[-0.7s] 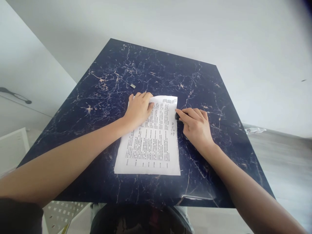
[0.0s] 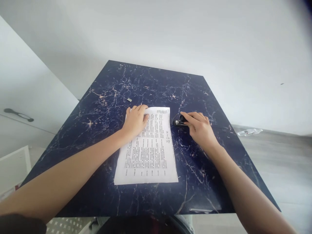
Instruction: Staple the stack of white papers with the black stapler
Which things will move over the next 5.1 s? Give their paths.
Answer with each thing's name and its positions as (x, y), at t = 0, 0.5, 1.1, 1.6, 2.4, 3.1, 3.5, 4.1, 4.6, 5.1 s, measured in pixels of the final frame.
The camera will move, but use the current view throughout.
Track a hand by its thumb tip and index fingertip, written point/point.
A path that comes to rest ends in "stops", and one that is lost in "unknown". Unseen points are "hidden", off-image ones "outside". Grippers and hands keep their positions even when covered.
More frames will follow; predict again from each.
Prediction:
stack of white printed papers: (148, 146) (147, 146) (150, 145) (161, 145) stops
black stapler: (181, 121) (188, 119) (190, 120) (189, 116) (163, 125) (164, 126) (163, 126) (166, 126) (169, 123) (168, 124)
left hand: (147, 114)/(149, 110) (153, 119)/(157, 114) (159, 129)/(162, 126) (157, 132)/(164, 127) (161, 134)/(160, 120) (142, 107)/(148, 110) (131, 104)/(143, 109) (133, 105)/(142, 107) (136, 108)/(151, 110) (142, 109)/(149, 111)
right hand: (189, 121)/(180, 113) (193, 122)/(188, 109) (196, 124)/(194, 115) (193, 121)/(193, 114) (169, 131)/(167, 123) (179, 124)/(173, 121) (178, 124)/(172, 120) (173, 131)/(173, 125) (178, 136)/(168, 131) (177, 136)/(169, 130)

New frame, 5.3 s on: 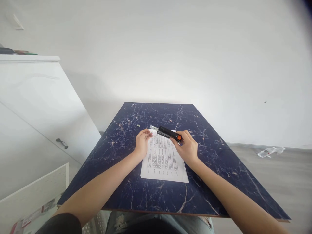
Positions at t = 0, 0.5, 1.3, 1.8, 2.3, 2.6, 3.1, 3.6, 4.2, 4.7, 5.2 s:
black stapler: (169, 135) (161, 138) stops
small silver strip of staples: (138, 125) (138, 125) (138, 125) (138, 125) (140, 126) (142, 127) (146, 127) (144, 128) (145, 129) hidden hidden
left hand: (148, 134)/(148, 132) (168, 150)/(170, 146) (164, 147)/(166, 148) (136, 126)/(137, 125) (136, 131)/(141, 129) (139, 128)/(141, 128) (147, 128)/(148, 126) (149, 130)/(148, 127) (145, 128)/(146, 126) unknown
right hand: (173, 138)/(174, 135) (168, 145)/(170, 144) (171, 148)/(163, 145) (198, 132)/(196, 131) (201, 133)/(201, 129) (202, 132)/(202, 128) (187, 131)/(185, 132) (167, 149)/(165, 136) (169, 145)/(166, 137) (168, 148)/(165, 137) (167, 148)/(167, 141)

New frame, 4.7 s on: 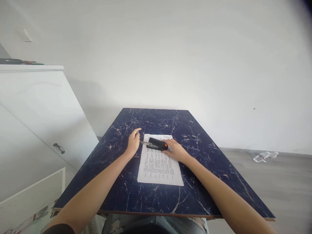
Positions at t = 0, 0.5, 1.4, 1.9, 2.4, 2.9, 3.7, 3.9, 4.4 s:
right hand: (163, 151)/(161, 141) (163, 151)/(162, 144) (178, 136)/(177, 136) (176, 140)/(175, 139) (176, 141)/(174, 140) (179, 137)/(178, 138) stops

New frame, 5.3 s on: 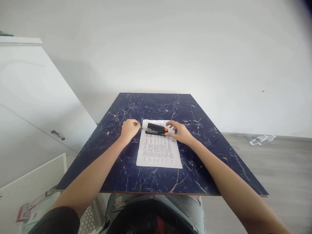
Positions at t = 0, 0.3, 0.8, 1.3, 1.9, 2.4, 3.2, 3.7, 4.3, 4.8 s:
stack of white printed papers: (158, 143) (158, 143) (158, 143) (158, 143) (164, 146) (163, 146) (162, 148) (168, 150) (193, 152) (194, 152)
black stapler: (156, 129) (157, 129) (157, 130) (158, 129) (157, 131) (159, 130) (157, 134) (160, 137) (185, 139) (187, 140)
left hand: (138, 124)/(140, 126) (138, 124)/(140, 125) (145, 128)/(145, 125) (145, 128)/(145, 124) (147, 128)/(148, 124) (147, 128)/(148, 124) (146, 128)/(148, 125) (144, 125)/(147, 124) (146, 128)/(147, 127) (146, 129)/(147, 127)
right hand: (166, 133)/(166, 125) (165, 135)/(163, 127) (164, 135)/(163, 127) (162, 135)/(160, 127) (159, 134)/(156, 126) (163, 131)/(161, 126) (160, 136)/(159, 132) (163, 141)/(164, 137) (190, 145)/(186, 140) (203, 121)/(202, 121)

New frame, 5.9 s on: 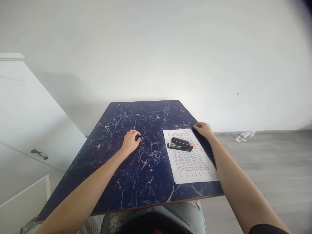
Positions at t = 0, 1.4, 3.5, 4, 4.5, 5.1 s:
stack of white printed papers: (188, 155) (147, 157) (120, 160) (120, 160) (132, 157) (145, 154)
black stapler: (180, 144) (141, 146) (114, 148) (112, 148) (136, 136) (162, 123)
right hand: (194, 126)/(197, 128) (145, 144)/(139, 145) (124, 127)/(122, 125) (110, 155)/(108, 144) unknown

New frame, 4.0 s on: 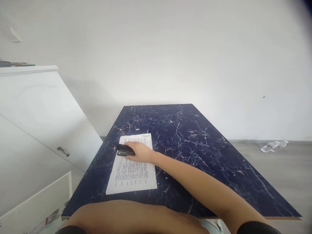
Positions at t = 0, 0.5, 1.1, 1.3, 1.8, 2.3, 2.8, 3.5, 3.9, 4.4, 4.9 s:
stack of white printed papers: (133, 163) (145, 161) (158, 159) (159, 161) (156, 155) (158, 150) stops
black stapler: (126, 151) (150, 140) (176, 128) (186, 129) (183, 135) (181, 136) (181, 137) (178, 137) (180, 136) (177, 138) (177, 139)

